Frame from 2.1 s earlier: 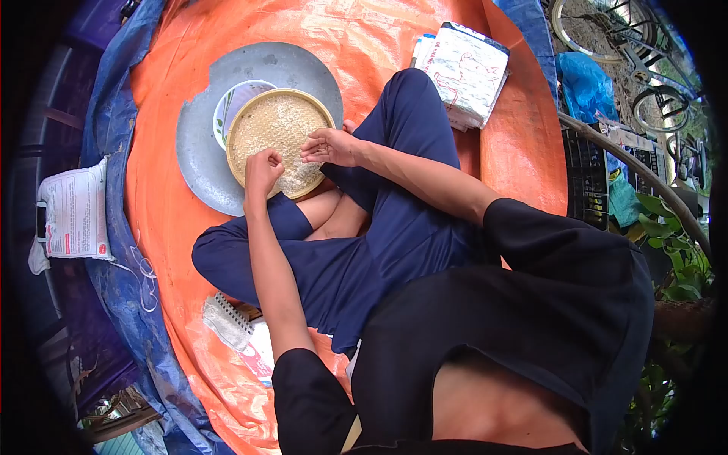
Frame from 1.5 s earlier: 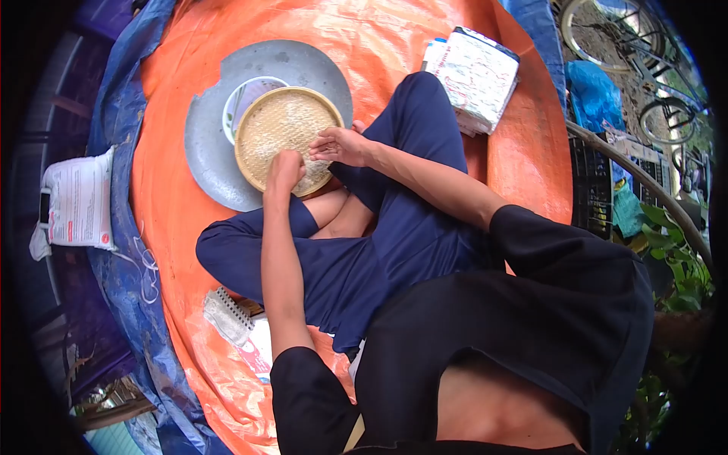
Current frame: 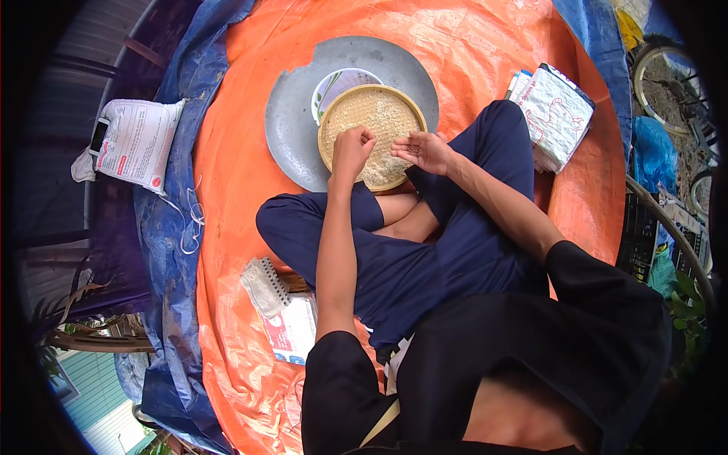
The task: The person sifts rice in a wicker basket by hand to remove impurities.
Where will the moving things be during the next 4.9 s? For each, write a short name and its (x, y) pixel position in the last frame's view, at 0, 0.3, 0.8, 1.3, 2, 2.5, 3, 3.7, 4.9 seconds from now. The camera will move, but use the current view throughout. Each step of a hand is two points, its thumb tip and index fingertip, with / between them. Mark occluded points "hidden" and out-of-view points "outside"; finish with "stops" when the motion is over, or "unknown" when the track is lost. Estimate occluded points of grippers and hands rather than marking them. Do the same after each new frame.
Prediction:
left hand: (372, 141)/(369, 139) (364, 148)/(359, 141) (347, 167)/(340, 161) (345, 164)/(339, 160) (376, 158)/(374, 145) (378, 152)/(374, 141) (378, 151)/(374, 141) (375, 153)/(373, 145) (375, 159)/(376, 155)
right hand: (410, 133)/(396, 143) (410, 138)/(397, 147) (368, 74)/(363, 81) (325, 95)/(331, 93) (383, 149)/(378, 137) (395, 149)/(392, 148) (394, 156)/(392, 154) (394, 159)/(392, 155) (395, 162)/(393, 158)

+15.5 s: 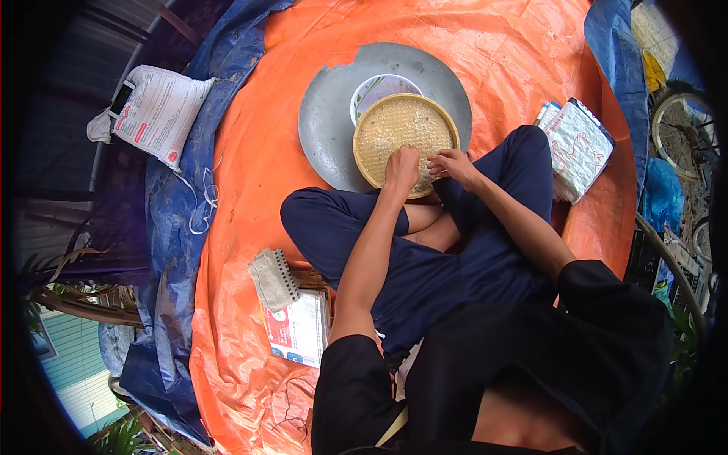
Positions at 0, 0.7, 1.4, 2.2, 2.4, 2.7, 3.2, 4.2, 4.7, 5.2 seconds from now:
round wicker basket: (406, 146) (406, 146) (406, 146) (406, 146) (406, 146) (406, 146) (406, 146) (408, 132) (421, 132) (431, 133)
left hand: (411, 162)/(410, 158) (438, 170)/(441, 166) (441, 171)/(442, 168) (419, 153)/(419, 148) (407, 150)/(406, 146) (405, 158)/(405, 155) (368, 134)/(358, 132) (354, 134)/(353, 142) (374, 145)/(373, 157) (385, 146)/(385, 158)
right hand: (433, 155)/(427, 160) (438, 148)/(426, 158) (438, 147)/(424, 157) (453, 131)/(424, 135) (461, 126)/(431, 125) (460, 123)/(429, 123) (471, 132)/(466, 133) (464, 125)/(458, 119) (478, 115)/(470, 113) (483, 116)/(475, 113)

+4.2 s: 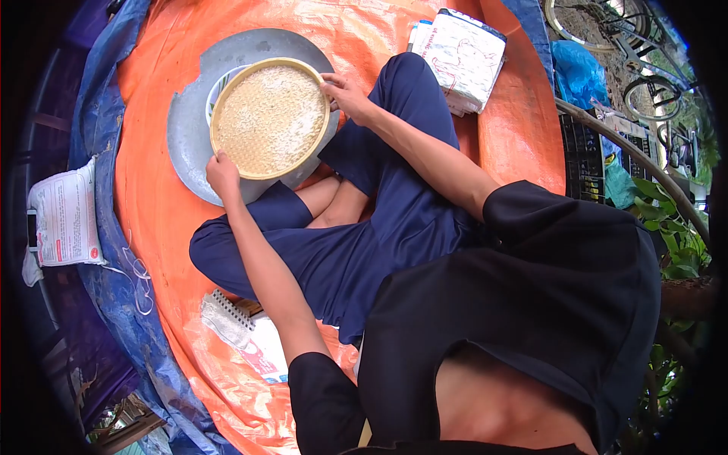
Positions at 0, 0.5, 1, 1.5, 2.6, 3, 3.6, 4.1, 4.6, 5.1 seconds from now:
round wicker basket: (271, 118) (285, 112) (294, 107) (278, 116) (283, 129) stops
left hand: (219, 149)/(224, 155) (244, 149)/(250, 159) (252, 146)/(259, 156) (242, 155)/(246, 169) (242, 163)/(239, 162) (240, 162)/(239, 160) (238, 161)/(238, 164) (244, 162)/(246, 163) (243, 162)/(245, 163) (228, 165)/(229, 165)
right hand: (321, 85)/(314, 81) (334, 67)/(326, 69) (340, 66)/(332, 67) (324, 84)/(316, 78) (326, 104)/(329, 92) (324, 105)/(327, 93) (321, 105)/(326, 94) (320, 106)/(324, 91) (321, 107)/(326, 96) (322, 106)/(326, 97)

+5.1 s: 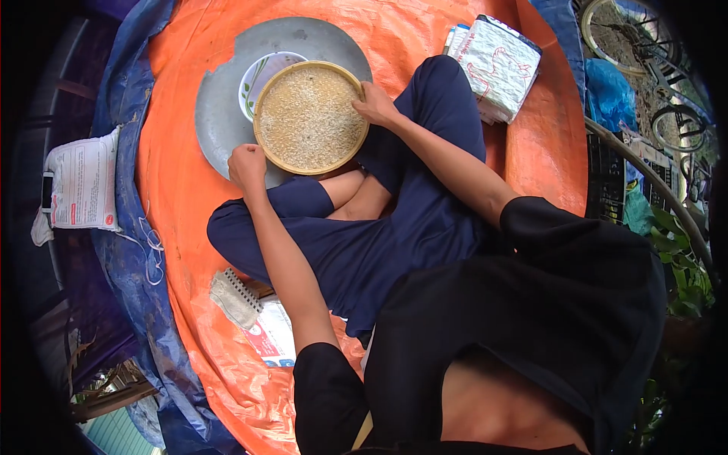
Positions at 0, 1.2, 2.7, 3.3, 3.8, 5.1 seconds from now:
left hand: (255, 147)/(256, 148) (270, 146)/(272, 148) (271, 151)/(270, 151) (271, 149)/(271, 150) (275, 149)/(274, 150) (336, 134)/(332, 131)

